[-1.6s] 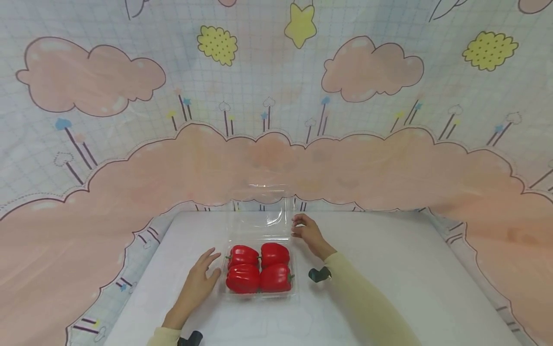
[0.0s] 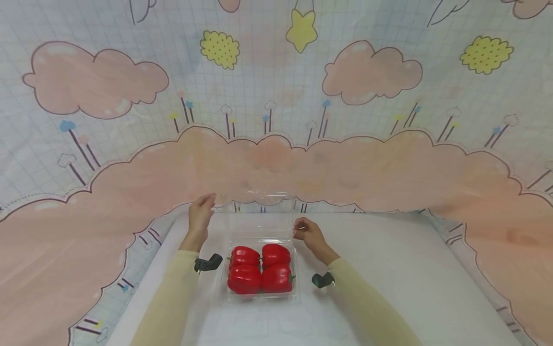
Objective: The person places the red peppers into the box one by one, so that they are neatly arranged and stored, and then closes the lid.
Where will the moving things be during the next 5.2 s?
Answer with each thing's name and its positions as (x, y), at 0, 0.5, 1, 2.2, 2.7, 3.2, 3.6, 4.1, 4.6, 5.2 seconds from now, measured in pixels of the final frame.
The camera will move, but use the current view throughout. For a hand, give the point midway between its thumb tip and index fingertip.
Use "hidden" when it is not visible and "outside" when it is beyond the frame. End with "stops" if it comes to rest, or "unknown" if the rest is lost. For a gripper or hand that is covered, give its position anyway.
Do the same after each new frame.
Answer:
left hand: (208, 196) (218, 197) (216, 200) (213, 215) (219, 218) (219, 223) (222, 228) (227, 236) (228, 244) (228, 253)
right hand: (289, 229) (289, 230) (288, 220) (289, 214) (291, 216) (291, 222) (291, 230) (292, 236) (290, 243) (290, 251)

